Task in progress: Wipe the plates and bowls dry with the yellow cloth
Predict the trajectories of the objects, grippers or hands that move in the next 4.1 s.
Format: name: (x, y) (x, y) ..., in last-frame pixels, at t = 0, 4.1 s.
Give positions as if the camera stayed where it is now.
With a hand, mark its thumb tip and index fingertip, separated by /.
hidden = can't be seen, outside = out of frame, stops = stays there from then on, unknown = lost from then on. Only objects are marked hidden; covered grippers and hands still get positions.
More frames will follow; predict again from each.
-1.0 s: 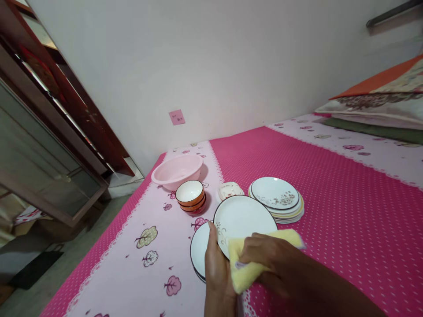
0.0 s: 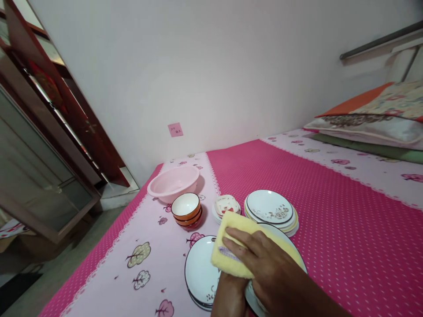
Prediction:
white floral plate with dark rim: (275, 264) (264, 201)
left hand: (239, 257)/(234, 235) (254, 200)/(253, 202)

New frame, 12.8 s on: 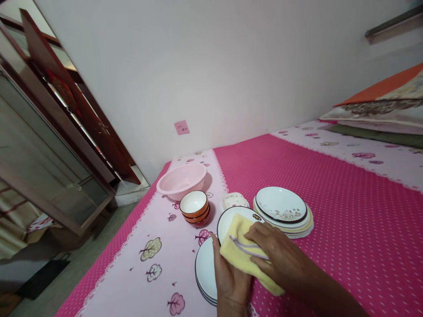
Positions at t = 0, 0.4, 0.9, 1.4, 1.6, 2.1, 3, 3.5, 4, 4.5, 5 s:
yellow cloth: (246, 251) (251, 251) (240, 240) (264, 231) (255, 234) (262, 226) (249, 250) (250, 232) (269, 241) (246, 255) (256, 229)
white floral plate with dark rim: (243, 236) (242, 238) (241, 238) (250, 242) (256, 249) (253, 244) (241, 239) (250, 247) (239, 241) (241, 240) (251, 249)
left hand: (216, 232)/(238, 223) (216, 230)/(237, 222) (216, 231)/(234, 226) (244, 238)/(242, 226) (260, 250)/(251, 227) (250, 244)/(247, 229) (213, 232)/(240, 228) (222, 231)/(240, 224) (213, 232)/(231, 222) (212, 232)/(240, 233) (223, 232)/(241, 224)
right hand: (258, 253)/(246, 245) (261, 230)/(252, 232) (250, 253)/(235, 237) (269, 220)/(264, 214) (260, 224)/(255, 213) (263, 212)/(264, 211) (252, 273)/(230, 265) (251, 244)/(233, 231) (265, 250)/(254, 247) (233, 269)/(228, 268) (254, 238)/(239, 229)

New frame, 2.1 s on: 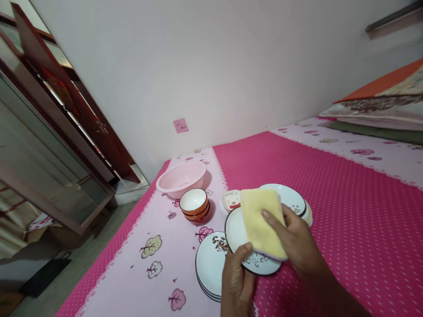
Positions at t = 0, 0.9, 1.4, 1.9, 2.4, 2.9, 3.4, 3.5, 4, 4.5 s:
yellow cloth: (262, 222) (249, 245) (250, 228) (268, 237) (247, 251) (256, 225) (261, 247) (254, 253) (250, 226) (268, 237)
white floral plate with dark rim: (253, 240) (241, 235) (250, 243) (239, 237) (241, 236) (251, 245) (235, 237) (235, 237) (252, 246) (238, 239)
left hand: (250, 240)/(246, 225) (213, 229)/(240, 224) (222, 228)/(240, 220) (213, 228)/(231, 219) (212, 229)/(240, 230) (223, 228)/(241, 220) (211, 229)/(228, 219) (210, 229)/(231, 221) (224, 230)/(240, 222) (214, 229)/(231, 220)
right hand: (263, 208)/(264, 207) (252, 268)/(230, 261) (251, 240)/(233, 228) (265, 246)/(254, 243) (234, 264)/(228, 263) (254, 234)/(239, 226) (260, 256)/(247, 255) (255, 261)/(240, 260) (246, 237)/(231, 228) (264, 247)/(254, 245)

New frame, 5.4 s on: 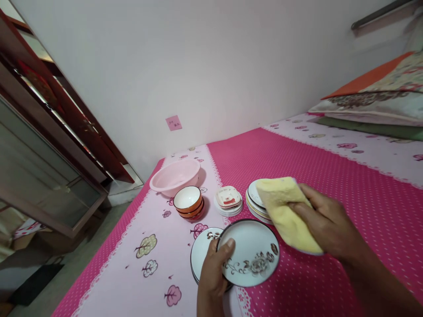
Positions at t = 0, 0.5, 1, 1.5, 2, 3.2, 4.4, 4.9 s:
yellow cloth: (288, 213) (260, 224) (261, 211) (249, 233) (273, 251) (270, 267) (257, 273) (254, 236)
white floral plate with dark rim: (248, 253) (270, 277) (250, 252) (223, 229) (238, 242) (232, 245) (224, 234) (233, 219)
left hand: (231, 239)/(229, 234) (246, 247)/(249, 242) (226, 230)/(229, 227) (207, 229)/(213, 225) (212, 225)/(211, 219) unknown
right hand: (291, 201)/(282, 200) (256, 227)/(244, 219) (253, 211)/(250, 213) (240, 215)/(238, 203) (246, 218)/(239, 210) (241, 227)/(229, 223) (231, 240)/(222, 224) (244, 226)/(238, 208)

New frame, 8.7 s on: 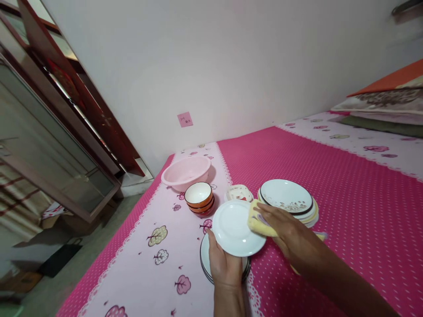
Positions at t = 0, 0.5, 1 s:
yellow cloth: (264, 221) (245, 243) (257, 224)
white floral plate with dark rim: (239, 227) (241, 232) (267, 245)
left hand: (212, 225)/(225, 212) (212, 225)/(231, 218) (232, 226)/(247, 214)
right hand: (271, 227)/(252, 210) (239, 254)/(222, 244) (257, 230)/(240, 214)

